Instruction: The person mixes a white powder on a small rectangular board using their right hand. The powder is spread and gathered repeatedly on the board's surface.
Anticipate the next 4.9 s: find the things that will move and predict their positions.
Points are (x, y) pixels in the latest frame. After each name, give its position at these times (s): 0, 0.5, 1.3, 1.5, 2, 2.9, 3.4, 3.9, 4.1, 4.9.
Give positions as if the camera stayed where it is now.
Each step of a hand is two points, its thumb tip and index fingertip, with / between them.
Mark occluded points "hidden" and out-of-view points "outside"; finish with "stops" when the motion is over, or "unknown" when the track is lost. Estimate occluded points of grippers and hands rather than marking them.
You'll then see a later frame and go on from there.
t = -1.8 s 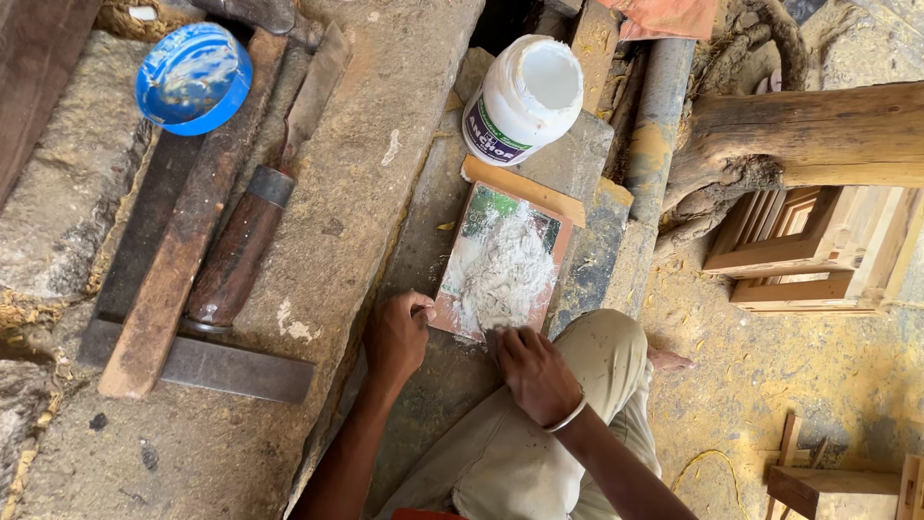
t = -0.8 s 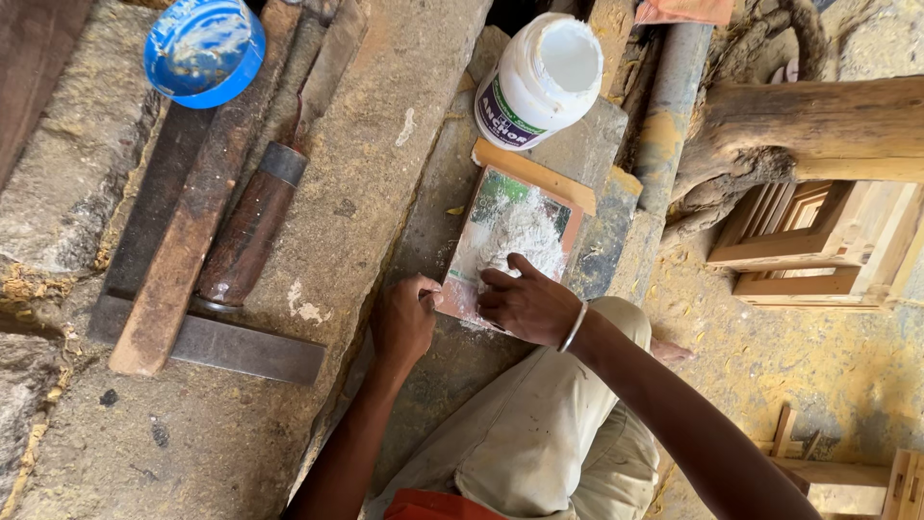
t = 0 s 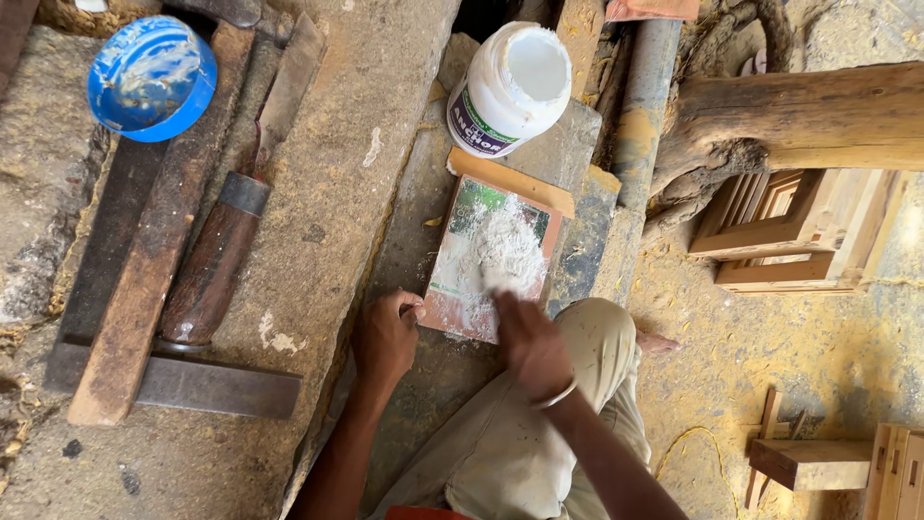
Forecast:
small flat metal scraper: (500, 295) (499, 278) (498, 250) (498, 243) (493, 323) (523, 245) (544, 250) (546, 236) (546, 242) (533, 289)
right hand: (505, 316)/(497, 297) (503, 320)/(482, 302) (539, 277)/(503, 269) (525, 246)/(498, 242) (503, 322)/(491, 318) (534, 252)/(523, 248) (552, 255)/(553, 258) (561, 243)/(559, 257) (551, 248)/(554, 256) (530, 289)/(524, 307)

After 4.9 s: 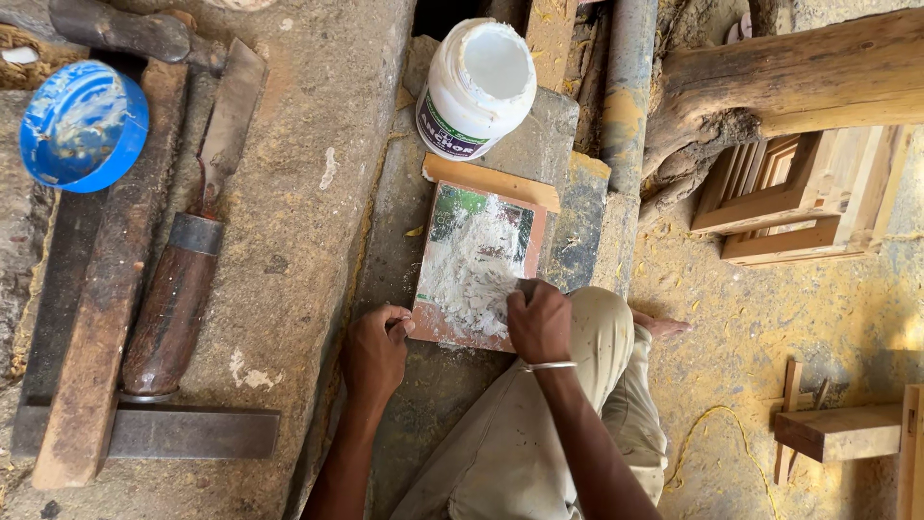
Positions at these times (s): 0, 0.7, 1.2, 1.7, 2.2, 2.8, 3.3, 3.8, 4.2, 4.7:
small flat metal scraper: (524, 289) (484, 345) (476, 305) (470, 323) (486, 305) (460, 288) (438, 273) (444, 284) (442, 311) (499, 286)
right hand: (521, 290)/(517, 309) (503, 343)/(486, 339) (485, 311)/(477, 294) (488, 316)/(470, 298) (505, 300)/(477, 296) (489, 275)/(460, 272) (450, 273)/(440, 274) (458, 277)/(440, 277) (448, 312)/(452, 307) (500, 287)/(492, 277)

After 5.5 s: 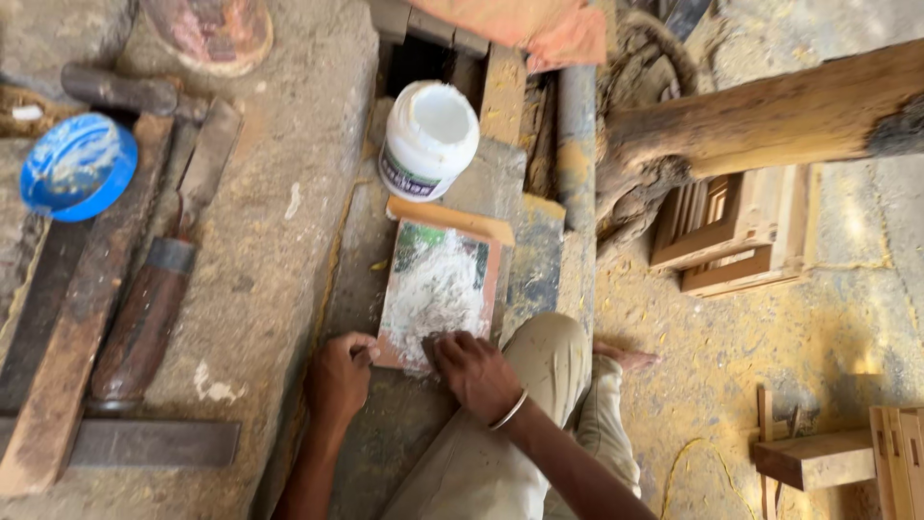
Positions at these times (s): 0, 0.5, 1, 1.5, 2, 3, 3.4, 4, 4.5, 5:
small flat metal scraper: (430, 350) (461, 312) (485, 321) (467, 322) (480, 345) (460, 315) (462, 353) (485, 332) (503, 320) (477, 306)
right hand: (448, 363)/(437, 342) (472, 322)/(456, 316) (490, 330)/(492, 342) (463, 327)/(463, 349) (479, 355)/(473, 364) (467, 330)/(459, 309) (470, 380)/(460, 356) (487, 330)/(489, 327) (509, 320)/(515, 312) (489, 315)/(483, 312)

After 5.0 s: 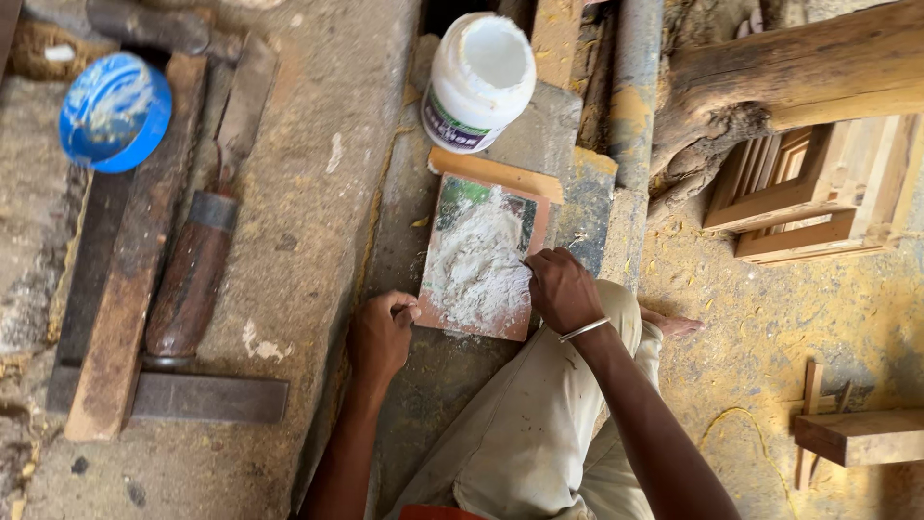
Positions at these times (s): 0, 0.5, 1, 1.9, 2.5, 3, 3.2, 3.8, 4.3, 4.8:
small flat metal scraper: (525, 263) (519, 311) (507, 303) (505, 351) (438, 315) hidden hidden hidden (478, 287) (465, 273)
right hand: (538, 273)/(532, 270) (518, 319)/(512, 325) (504, 300)/(505, 308) (519, 361)/(506, 340) (451, 320)/(441, 313) (497, 330)/(502, 329) (520, 319)/(510, 313) (507, 328)/(495, 309) (492, 294)/(480, 279) (482, 273)/(464, 269)

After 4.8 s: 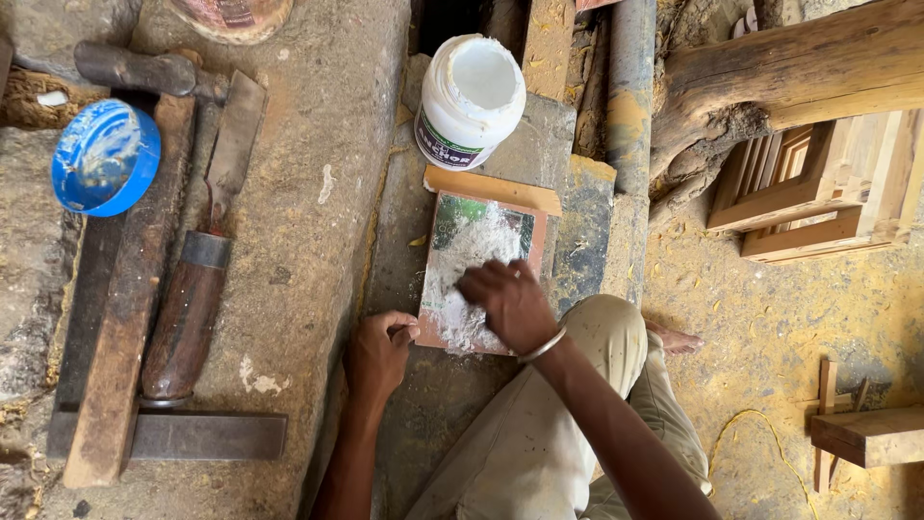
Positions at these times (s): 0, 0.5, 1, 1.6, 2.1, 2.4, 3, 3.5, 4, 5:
small flat metal scraper: (465, 290) (446, 300) (476, 326) (518, 303) (535, 308) (544, 309) (544, 333) (452, 343) (482, 340) (532, 336)
right hand: (481, 290)/(464, 287) (463, 298)/(457, 298) (477, 325)/(493, 323) (533, 314)/(518, 295) (555, 325)/(532, 307) (565, 326)/(542, 308) (549, 334)/(550, 354) (464, 338)/(445, 333) (518, 349)/(521, 346) (538, 335)/(532, 352)

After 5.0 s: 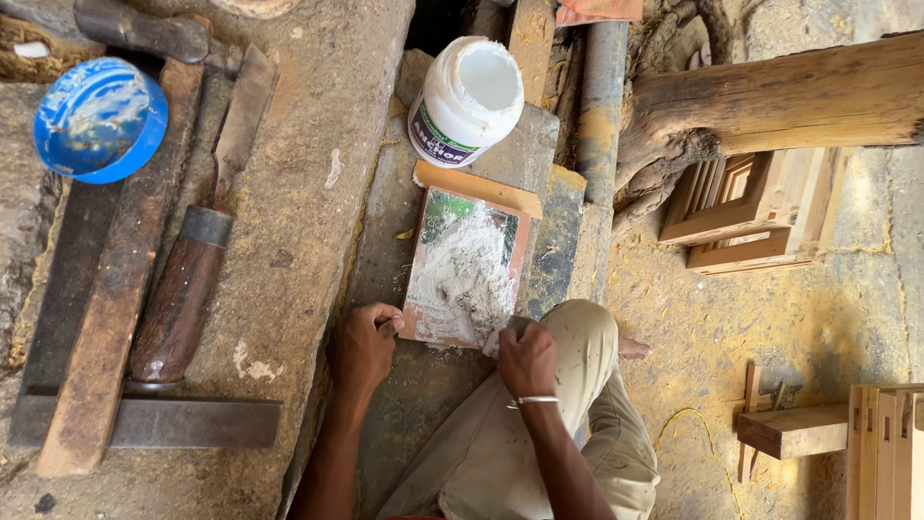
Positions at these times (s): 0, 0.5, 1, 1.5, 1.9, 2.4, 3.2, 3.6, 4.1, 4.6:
small flat metal scraper: (507, 332) (496, 302) (460, 311) (464, 306) (471, 291) (458, 291) (465, 300) (463, 270) (462, 309) (438, 318)
right hand: (513, 331)/(506, 348) (496, 294)/(484, 313) (476, 325)/(467, 297) (475, 307)/(466, 294) (487, 295)/(473, 282) (483, 297)/(458, 288) (485, 303)/(466, 298) (484, 287)/(463, 277) (488, 314)/(464, 314) (448, 338)/(444, 317)

